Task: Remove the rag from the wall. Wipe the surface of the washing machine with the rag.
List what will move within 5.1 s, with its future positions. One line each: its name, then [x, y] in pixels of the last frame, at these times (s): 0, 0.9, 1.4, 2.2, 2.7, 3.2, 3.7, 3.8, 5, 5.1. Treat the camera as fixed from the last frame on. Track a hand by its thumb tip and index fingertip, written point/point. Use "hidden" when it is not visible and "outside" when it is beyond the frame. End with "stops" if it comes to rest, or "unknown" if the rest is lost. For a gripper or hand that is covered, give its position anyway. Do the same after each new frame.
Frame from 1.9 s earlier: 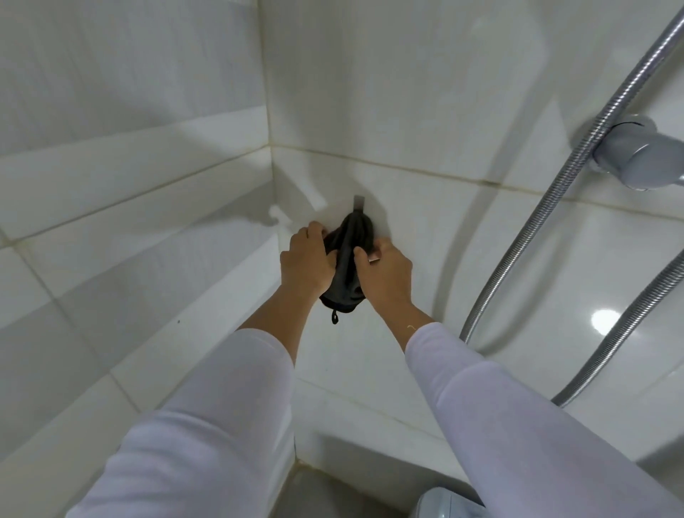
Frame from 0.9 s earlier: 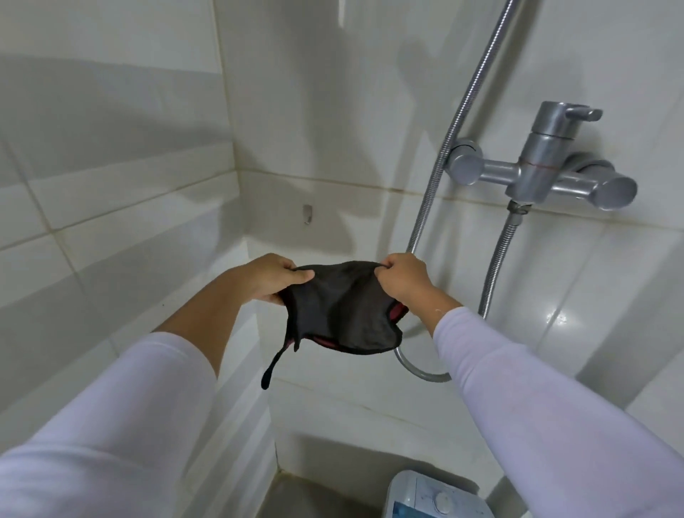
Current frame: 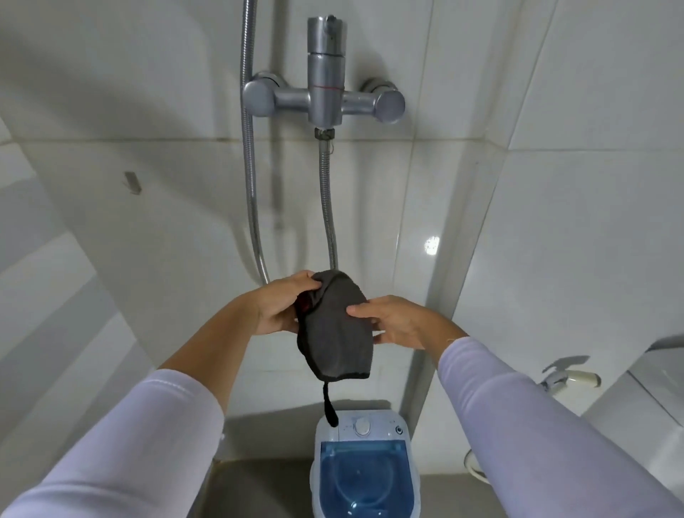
dark gray rag: [336, 328] [365, 454] [396, 479] [431, 444] [398, 428] [393, 432] [397, 447] [398, 448] [420, 496] [423, 503]
left hand: [323, 285]/[333, 290] [358, 452]/[363, 431] [380, 467]/[375, 463] [367, 468]/[364, 446] [361, 461]/[363, 439] [358, 455]/[363, 438] [358, 455]/[363, 439] [358, 455]/[363, 439] [360, 462]/[357, 449] [360, 465]/[357, 449]
right hand: [344, 311]/[341, 314] [378, 462]/[374, 440] [404, 468]/[399, 459] [427, 436]/[439, 424] [404, 423]/[397, 411] [402, 430]/[387, 424] [408, 446]/[394, 448] [409, 447]/[395, 448] [427, 485]/[409, 480] [430, 493]/[411, 488]

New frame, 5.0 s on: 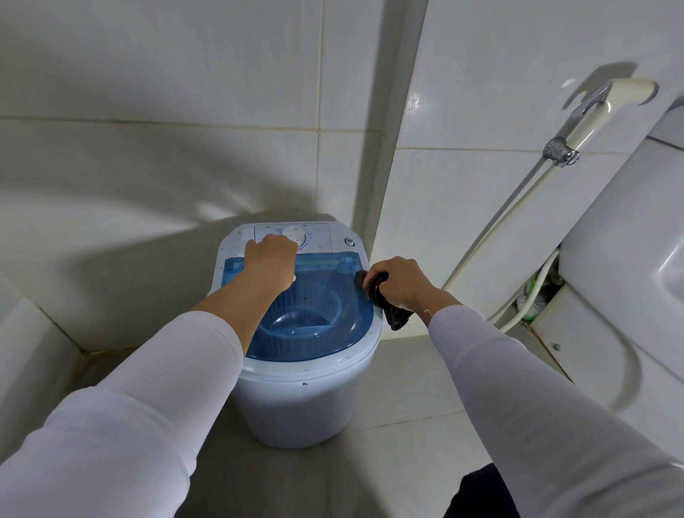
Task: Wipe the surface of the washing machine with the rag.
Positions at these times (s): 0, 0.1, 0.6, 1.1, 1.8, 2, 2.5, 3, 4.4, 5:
dark gray rag: [384, 299] [388, 306] [386, 304] [385, 329] [339, 384] [315, 389] [268, 396] [365, 308] [232, 303] [229, 297]
left hand: [288, 270]/[284, 257] [288, 273]/[283, 256] [286, 329]/[288, 279] [285, 329]/[282, 289] [283, 327]/[282, 299] [283, 327]/[280, 303] [286, 325]/[277, 292] [278, 358]/[190, 329] [288, 369]/[201, 344] [226, 316]/[175, 294]
right hand: [394, 280]/[366, 285] [399, 289]/[369, 292] [401, 290]/[371, 276] [399, 318]/[373, 304] [354, 371]/[327, 347] [327, 373]/[304, 352] [282, 384]/[252, 366] [369, 285]/[326, 296] [227, 292]/[212, 305] [226, 282]/[202, 301]

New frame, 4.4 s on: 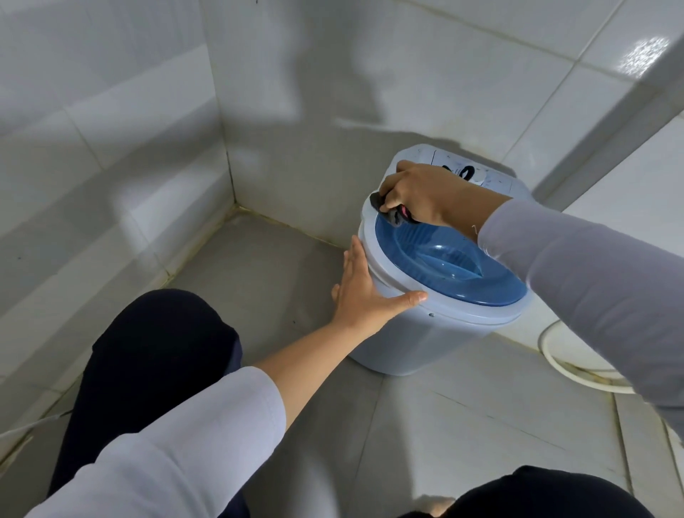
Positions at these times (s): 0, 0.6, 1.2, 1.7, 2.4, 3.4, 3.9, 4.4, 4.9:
dark gray rag: [395, 211] [395, 205] [402, 185] [419, 153] [433, 153] [452, 168] [474, 152] [464, 162] [450, 178]
left hand: [427, 294]/[356, 234] [388, 220]/[347, 181] [391, 226]/[364, 189] [391, 212]/[370, 185] [393, 200]/[382, 178] [394, 203]/[385, 182] [396, 209]/[399, 156] stops
right hand: [398, 199]/[376, 206] [402, 189]/[370, 198] [402, 175]/[380, 179] [429, 142]/[403, 142] [437, 137]/[417, 137] [457, 148]/[425, 170] [490, 132]/[450, 135] [481, 144]/[440, 150] [469, 164]/[430, 181]

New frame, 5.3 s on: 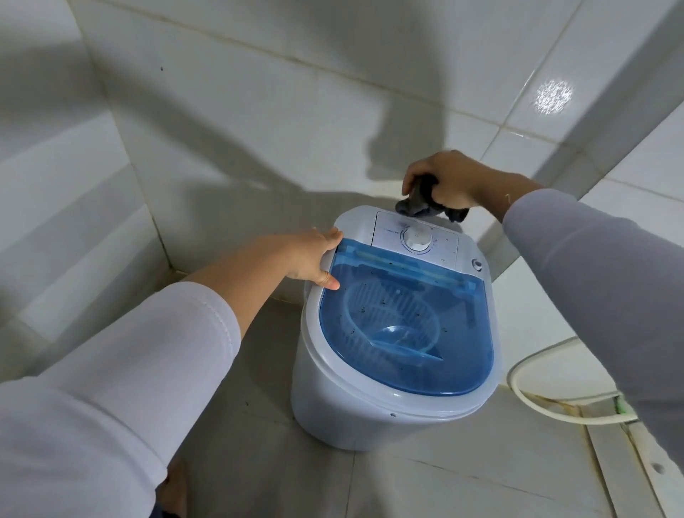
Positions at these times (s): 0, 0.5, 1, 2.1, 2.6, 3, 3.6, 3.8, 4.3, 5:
dark gray rag: [426, 200] [411, 219] [431, 220] [450, 270] [446, 244] [438, 246] [372, 219] [344, 243] [336, 250] [336, 246]
left hand: [339, 285]/[340, 227] [340, 284]/[343, 226] [339, 284]/[344, 227] [340, 284]/[342, 227] [341, 284]/[340, 228] [340, 283]/[339, 227] [344, 294]/[326, 261] [338, 317]/[321, 254] [335, 320]/[326, 255] [333, 319]/[321, 258]
right hand: [442, 184]/[405, 193] [425, 204]/[394, 222] [445, 209]/[410, 210] [464, 258]/[424, 254] [459, 230]/[432, 223] [451, 234]/[417, 235] [394, 204]/[375, 196] [364, 229]/[341, 216] [333, 243]/[328, 224] [345, 246]/[337, 230]

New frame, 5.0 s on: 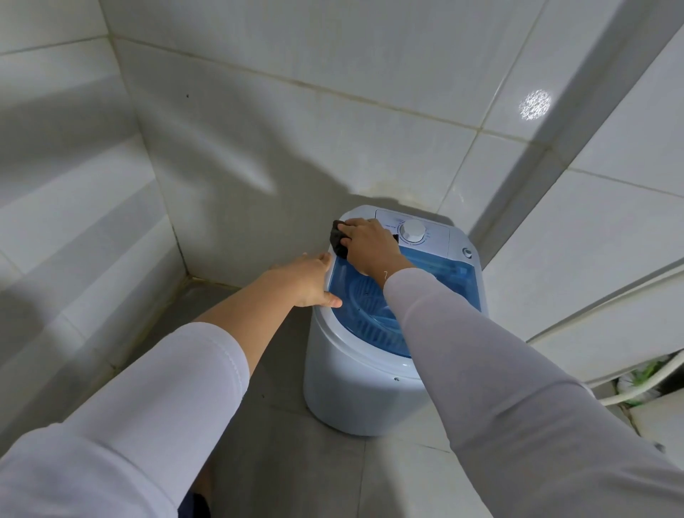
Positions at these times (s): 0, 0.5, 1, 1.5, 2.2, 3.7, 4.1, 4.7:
dark gray rag: [341, 240] [362, 243] [404, 253] [464, 270] [346, 249] [466, 291] [452, 271] [343, 275]
left hand: [341, 302]/[328, 251] [339, 301]/[328, 253] [338, 301]/[328, 253] [339, 299]/[330, 251] [341, 310]/[323, 265] [341, 313]/[326, 263] [341, 312]/[324, 265] [340, 310]/[318, 266]
right hand: [349, 239]/[341, 227] [373, 243]/[364, 231] [416, 255]/[404, 245] [480, 276]/[462, 261] [361, 239]/[342, 233] [479, 297]/[460, 281] [468, 267]/[445, 254] [353, 272]/[334, 264]

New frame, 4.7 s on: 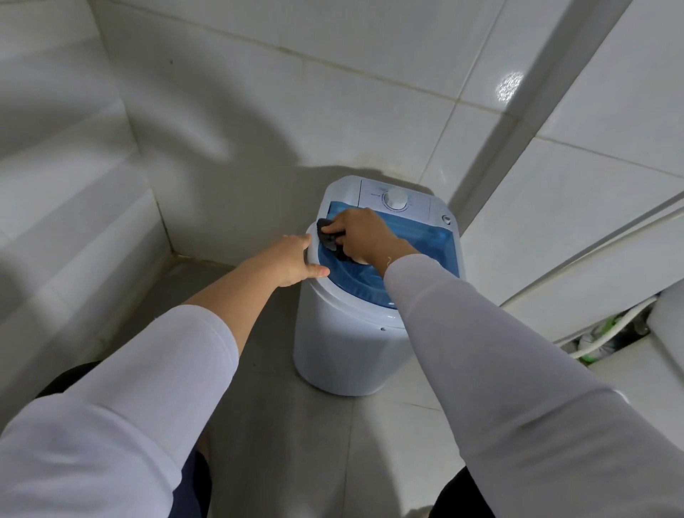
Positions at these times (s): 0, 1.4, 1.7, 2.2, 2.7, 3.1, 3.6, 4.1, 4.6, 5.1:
dark gray rag: [331, 238] [447, 274] [462, 276] [348, 263] [345, 280] [365, 291] [409, 298] [444, 301] [415, 253] [383, 265]
left hand: [329, 269]/[307, 231] [329, 269]/[310, 232] [328, 270]/[318, 229] [311, 256]/[315, 228] [313, 258]/[313, 229] [334, 280]/[313, 238] [336, 282]/[317, 245] [336, 283]/[317, 247] [335, 281]/[314, 236] [335, 281]/[313, 235]
right hand: [341, 234]/[323, 228] [458, 277]/[442, 262] [469, 271]/[455, 260] [359, 252]/[335, 237] [357, 278]/[333, 261] [375, 292]/[353, 273] [411, 305]/[401, 283] [449, 305]/[437, 282] [425, 259]/[410, 240] [386, 267]/[364, 260]

